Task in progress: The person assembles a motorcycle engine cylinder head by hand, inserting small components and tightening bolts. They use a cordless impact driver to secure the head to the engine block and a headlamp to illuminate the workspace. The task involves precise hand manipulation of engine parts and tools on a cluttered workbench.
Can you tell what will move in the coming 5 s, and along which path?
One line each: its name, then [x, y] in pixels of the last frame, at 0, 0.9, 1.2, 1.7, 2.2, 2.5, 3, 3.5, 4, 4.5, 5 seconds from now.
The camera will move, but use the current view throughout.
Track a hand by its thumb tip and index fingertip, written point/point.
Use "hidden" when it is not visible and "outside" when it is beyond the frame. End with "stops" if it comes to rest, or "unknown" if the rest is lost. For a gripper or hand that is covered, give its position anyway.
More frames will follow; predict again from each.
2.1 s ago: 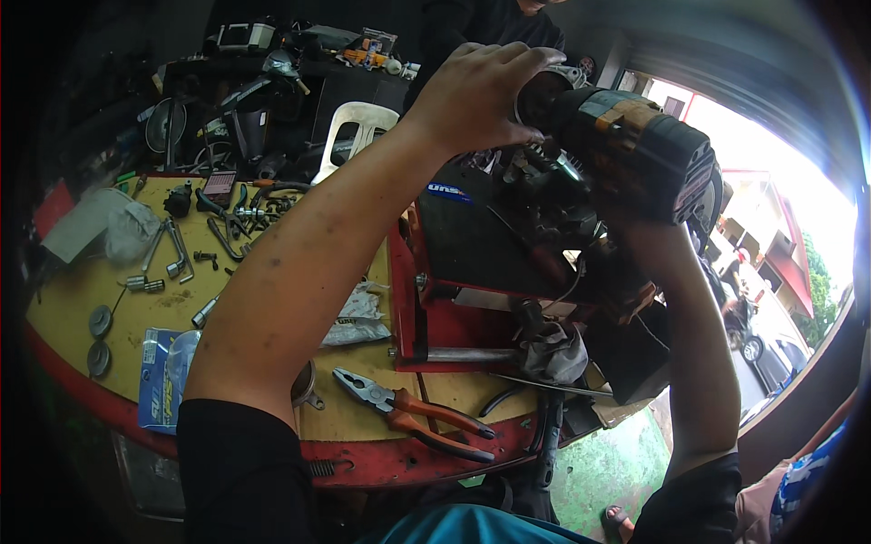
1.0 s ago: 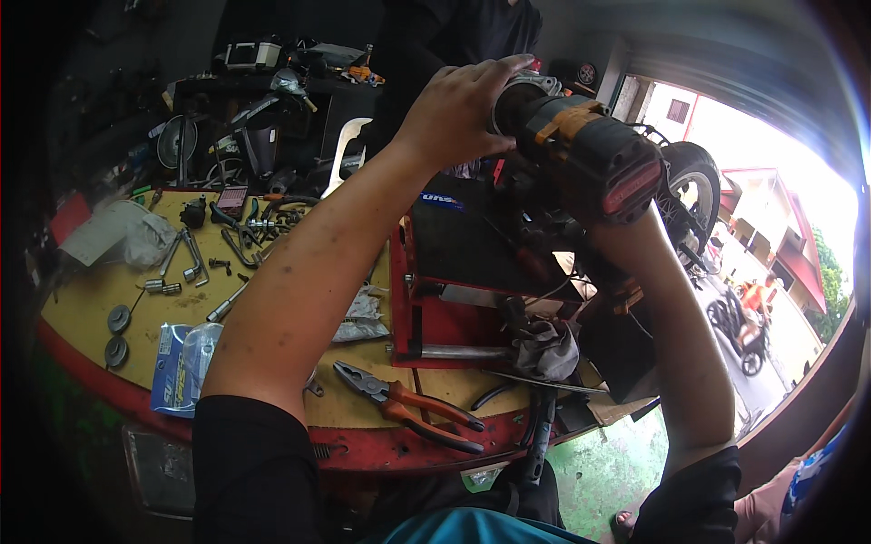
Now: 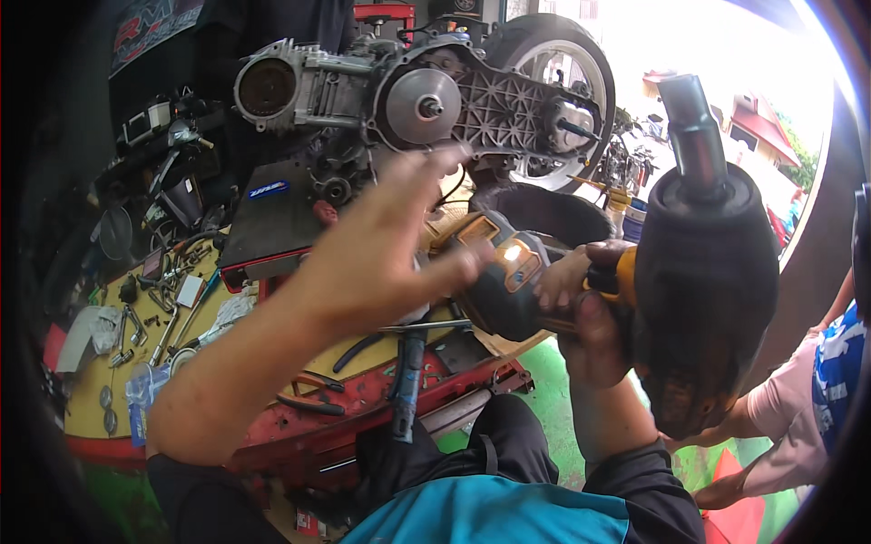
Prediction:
black and orange cordless impact driver: [697, 299] [687, 249] [609, 306] [288, 212] [275, 172] [279, 202] [278, 210] [276, 207] [276, 214] [278, 215] [274, 226]
chrome deep socket: [694, 133] [664, 185] [490, 223] [282, 169] [278, 127] [281, 152] [281, 160] [280, 159] [280, 162] stops
left hand: [474, 247]/[451, 149] [516, 236]/[495, 168] [426, 214]/[426, 210] [251, 114]/[275, 149] [266, 107]/[276, 140] [229, 73]/[236, 105] [256, 67]/[273, 70] [257, 68]/[272, 70] unknown
right hand: [582, 300]/[583, 235] [603, 227]/[604, 207] [525, 254]/[523, 245] [217, 258]/[229, 252] [208, 206]/[231, 191] [208, 201]/[232, 202] [200, 212]/[229, 210] [200, 209]/[228, 207] [198, 208]/[232, 213] [200, 208]/[237, 215] [200, 216]/[219, 227]

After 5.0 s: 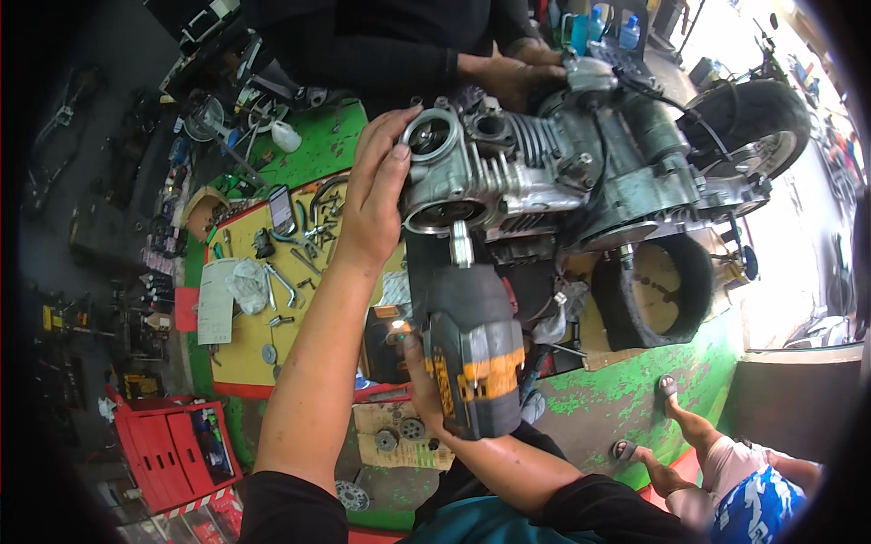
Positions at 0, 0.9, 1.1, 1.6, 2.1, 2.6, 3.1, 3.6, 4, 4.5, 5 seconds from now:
black and orange cordless impact driver: [474, 351] [622, 374] [605, 354] [592, 321] [591, 320] [593, 321] [593, 317] [593, 318] [595, 321] [602, 309] [598, 295]
chrome deep socket: [461, 245] [610, 309] [588, 298] hidden hidden hidden hidden hidden hidden hidden hidden
left hand: [403, 148]/[419, 115] [442, 227]/[402, 176] [463, 224]/[396, 159] [474, 219]/[417, 118] [478, 222]/[407, 119] [476, 222]/[407, 123] [475, 219]/[407, 123] [474, 217]/[407, 124] [478, 219]/[404, 119] [469, 190]/[404, 98] [456, 170]/[406, 90]
right hand: [407, 345]/[416, 328] [582, 395]/[599, 374] [583, 384]/[594, 366] [581, 348]/[589, 330] [583, 343]/[591, 326] [589, 346]/[597, 331] [589, 345]/[599, 326] [590, 349]/[599, 325] [587, 345]/[601, 326] [589, 340]/[602, 323] [591, 333]/[611, 319]

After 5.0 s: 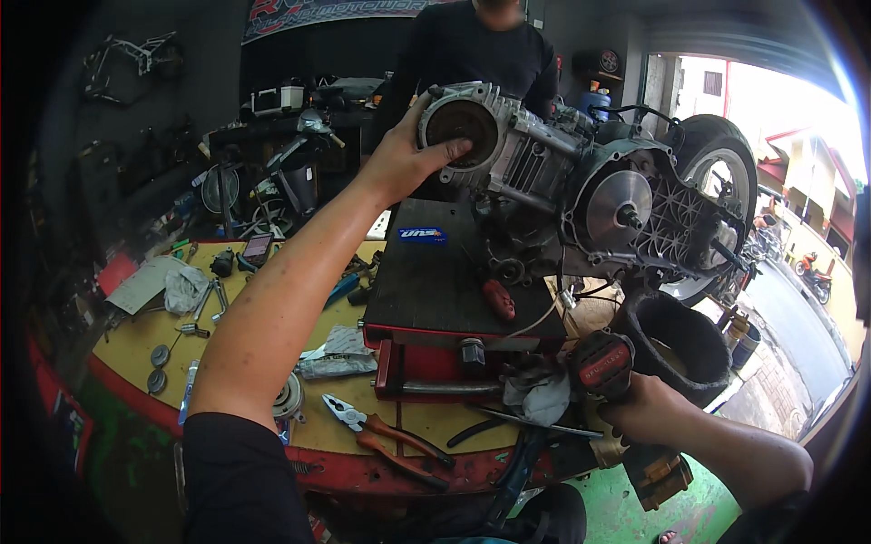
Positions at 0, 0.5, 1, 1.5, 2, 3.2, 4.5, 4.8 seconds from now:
left hand: [466, 146]/[442, 96] [453, 148]/[437, 95] [449, 146]/[441, 98] [452, 143]/[444, 98] [448, 141]/[442, 96] [434, 141]/[426, 112] [441, 145]/[435, 102] [444, 137]/[429, 86]

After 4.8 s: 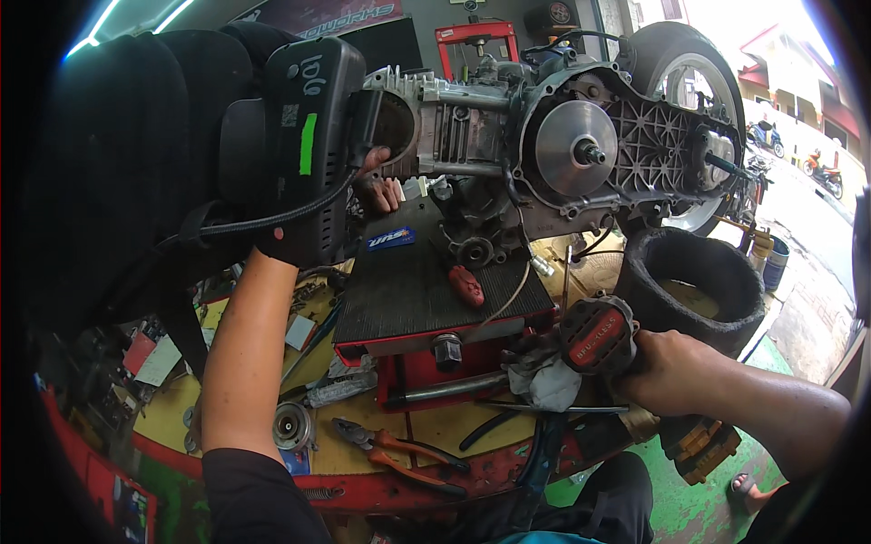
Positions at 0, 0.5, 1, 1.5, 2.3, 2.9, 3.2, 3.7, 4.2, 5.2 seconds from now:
left hand: [364, 138]/[343, 93] [376, 159]/[351, 88] [375, 155]/[351, 88] [370, 151]/[347, 86] [369, 152]/[344, 88] [378, 153]/[350, 86] [385, 154]/[353, 85] [364, 140]/[347, 85] [365, 141]/[347, 85] [372, 139]/[353, 84]

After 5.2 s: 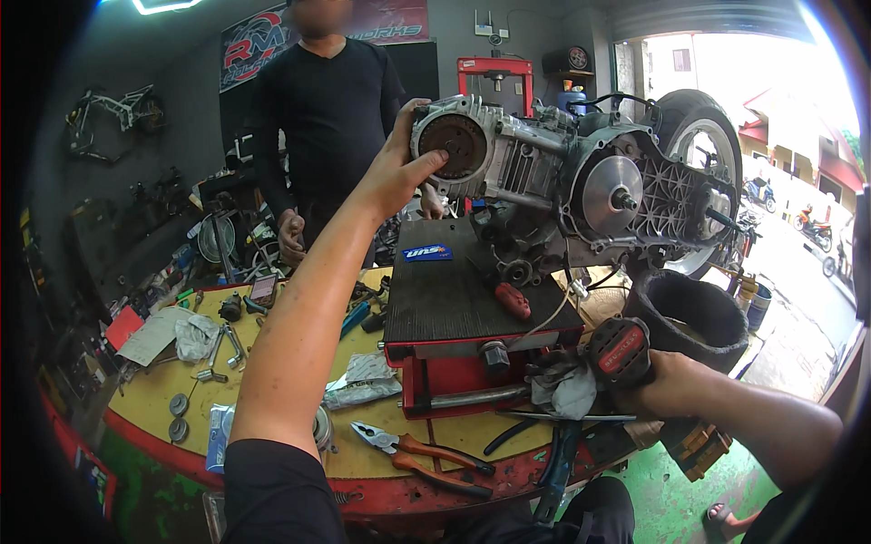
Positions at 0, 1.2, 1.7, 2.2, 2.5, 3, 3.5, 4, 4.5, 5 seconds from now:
black and orange cordless impact driver: [619, 354] [734, 344] [782, 314] [603, 169] [548, 131] [555, 146] [548, 145] [564, 144] [559, 142] [547, 168]
chrome deep socket: hidden [653, 305] [658, 253] [534, 183] [450, 148] [450, 146] [451, 144] [458, 144] [465, 143] hidden
left hand: [443, 156]/[429, 102] [441, 154]/[431, 102] [458, 153]/[445, 98] [455, 152]/[439, 99] [459, 151]/[435, 95] [470, 171]/[443, 96] [477, 173]/[444, 90] [476, 168]/[451, 96] stops
right hand: [616, 394]/[636, 380] [704, 400]/[715, 360] [743, 386]/[749, 337] [605, 230]/[599, 178] [550, 197]/[542, 148] [547, 207]/[525, 169] [531, 206]/[520, 162] [545, 212]/[536, 181] [537, 211]/[534, 174] [539, 216]/[512, 186]

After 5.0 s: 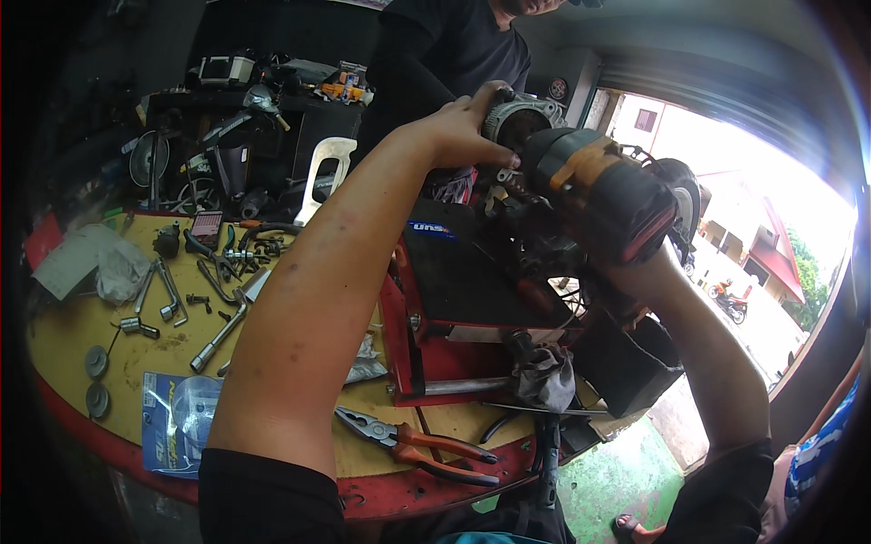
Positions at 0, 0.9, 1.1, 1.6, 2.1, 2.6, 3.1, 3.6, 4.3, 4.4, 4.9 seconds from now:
black and orange cordless impact driver: [599, 190] [604, 181] [597, 185] [599, 178] [585, 198] [551, 215] [565, 422] [518, 459] [499, 445] [503, 444] [509, 446]
chrome deep socket: hidden hidden hidden hidden hidden hidden [504, 156] [445, 166] [343, 381] [342, 388] [351, 393]
left hand: [507, 166]/[500, 87] [510, 138]/[493, 83] [507, 129]/[491, 82] [505, 129]/[492, 82] [509, 132]/[495, 88] [488, 147]/[512, 130] [490, 152]/[506, 136] [442, 188]/[439, 161] [339, 404]/[330, 382] [332, 402]/[326, 379] [337, 404]/[336, 381]
right hand: [577, 226]/[563, 194] [570, 226]/[561, 192] [566, 230]/[560, 195] [569, 226]/[562, 193] [563, 252]/[570, 221] [556, 277]/[569, 241] [594, 403]/[587, 348] [543, 433]/[523, 399] [533, 438]/[506, 390] [539, 440]/[510, 391] [562, 444]/[529, 394]

